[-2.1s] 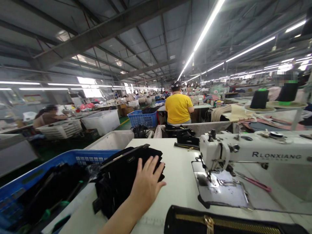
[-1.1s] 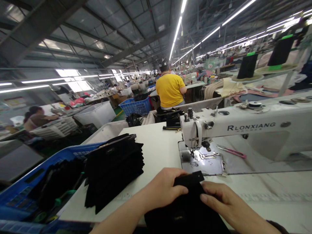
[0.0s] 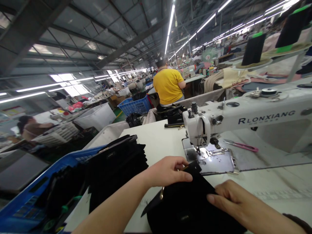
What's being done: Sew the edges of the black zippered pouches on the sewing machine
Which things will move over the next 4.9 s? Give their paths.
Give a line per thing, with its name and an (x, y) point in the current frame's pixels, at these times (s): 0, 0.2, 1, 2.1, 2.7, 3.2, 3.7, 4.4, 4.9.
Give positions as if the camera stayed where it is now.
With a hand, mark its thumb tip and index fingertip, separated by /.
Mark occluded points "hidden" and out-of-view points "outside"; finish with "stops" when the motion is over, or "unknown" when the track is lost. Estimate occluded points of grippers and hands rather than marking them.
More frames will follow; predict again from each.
black zippered pouch: (188, 205) (188, 204) (189, 201) (189, 189) (185, 170) (187, 170) stops
left hand: (193, 181)/(191, 173) (193, 176)/(190, 177) (190, 169)/(187, 172) (194, 160)/(192, 161) (189, 146)/(189, 147) unknown
right hand: (207, 194)/(223, 206) (207, 196)/(223, 207) (212, 196)/(222, 199) (212, 178)/(209, 185) (204, 164)/(201, 168) unknown

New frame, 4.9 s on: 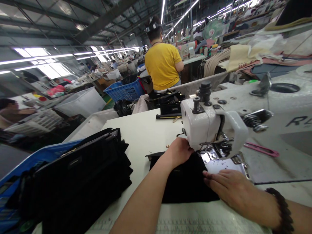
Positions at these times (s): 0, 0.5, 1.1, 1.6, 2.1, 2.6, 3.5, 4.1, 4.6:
black zippered pouch: (183, 178) (181, 169) (175, 164) (176, 164) (177, 163) (176, 164) (175, 155) (174, 153) (171, 146)
left hand: (193, 148)/(195, 148) (188, 142)/(192, 144) (209, 190)/(203, 172) (201, 173)/(205, 172) (204, 178)/(209, 176) (201, 173)/(207, 173) (201, 171)/(204, 170) (199, 171)/(202, 167) (195, 159)/(196, 158)
right hand: (218, 182)/(204, 183) (212, 171)/(200, 170) (246, 177)/(242, 179) (241, 184)/(255, 189) (212, 161)/(209, 159) (216, 189)/(211, 190) (211, 184)/(208, 180) (210, 183)/(206, 173) (211, 183)/(205, 171)

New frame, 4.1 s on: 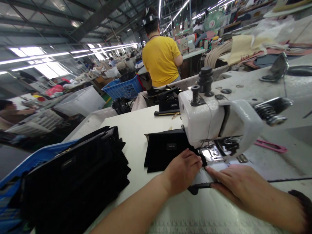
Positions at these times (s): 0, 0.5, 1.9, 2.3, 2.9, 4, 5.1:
black zippered pouch: (173, 151) (170, 143) (174, 181) (204, 207) (208, 220) (210, 226) (208, 225)
left hand: (199, 169)/(202, 165) (195, 156)/(196, 156) (175, 164)/(174, 151) (193, 202)/(185, 183) (187, 224)/(194, 210) outside outside

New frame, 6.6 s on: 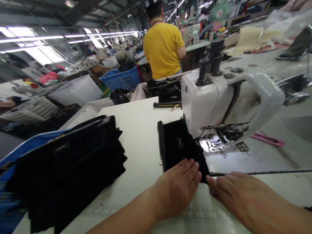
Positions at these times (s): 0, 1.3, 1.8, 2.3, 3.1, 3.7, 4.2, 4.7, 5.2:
black zippered pouch: (182, 150) (174, 127) (173, 127) (174, 169) (176, 168) (177, 168) (175, 167) (173, 159) (171, 152)
left hand: (197, 186)/(201, 174) (189, 152)/(191, 142) (188, 149)/(190, 142) (204, 182)/(202, 176) (209, 176)/(203, 161) (209, 185)/(208, 172) (208, 187)/(208, 175) (203, 174)/(202, 162) (196, 157)/(197, 157)
right hand: (229, 193)/(209, 187) (209, 168)/(202, 160) (208, 167)/(201, 160) (213, 175)/(207, 171) (216, 171)/(209, 174) (243, 183)/(216, 179) (240, 191)/(217, 186) (227, 169)/(209, 164) unknown

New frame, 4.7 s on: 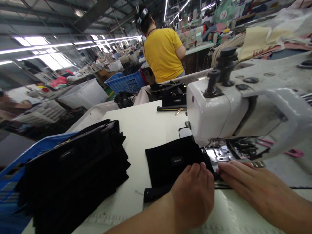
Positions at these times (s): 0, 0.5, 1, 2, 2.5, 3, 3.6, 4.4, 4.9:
black zippered pouch: (177, 168) (176, 159) (177, 158) (175, 153) (174, 147) (174, 147) (174, 146) (175, 160) (175, 196)
left hand: (211, 186)/(209, 172) (203, 167)/(203, 166) (202, 172)/(202, 167) (202, 175)/(203, 160) (200, 167)/(200, 155) (198, 165)/(199, 154) (199, 167)/(201, 156) (199, 177)/(200, 170) outside/(215, 233)

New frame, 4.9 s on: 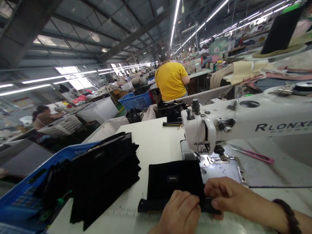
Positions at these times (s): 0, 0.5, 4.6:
black zippered pouch: (175, 185) (175, 188) (168, 122)
left hand: (199, 207)/(202, 210) (197, 218)/(201, 219) (87, 142)/(90, 138)
right hand: (211, 207)/(209, 202) (213, 216)/(209, 214) unknown

